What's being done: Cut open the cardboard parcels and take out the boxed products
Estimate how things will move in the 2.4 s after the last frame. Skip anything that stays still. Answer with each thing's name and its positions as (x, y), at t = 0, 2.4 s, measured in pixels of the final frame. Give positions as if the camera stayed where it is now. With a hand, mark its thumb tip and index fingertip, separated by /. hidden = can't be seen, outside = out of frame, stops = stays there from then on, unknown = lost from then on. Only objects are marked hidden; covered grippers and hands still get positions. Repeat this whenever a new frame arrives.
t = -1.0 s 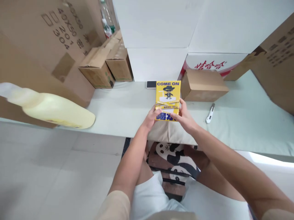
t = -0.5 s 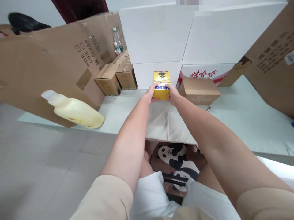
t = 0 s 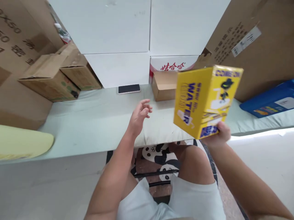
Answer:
yellow printed product box: (206, 101) (184, 71)
left hand: (147, 108)/(149, 103) (151, 105)/(144, 97)
right hand: (212, 116)/(193, 107) (177, 95)/(173, 90)

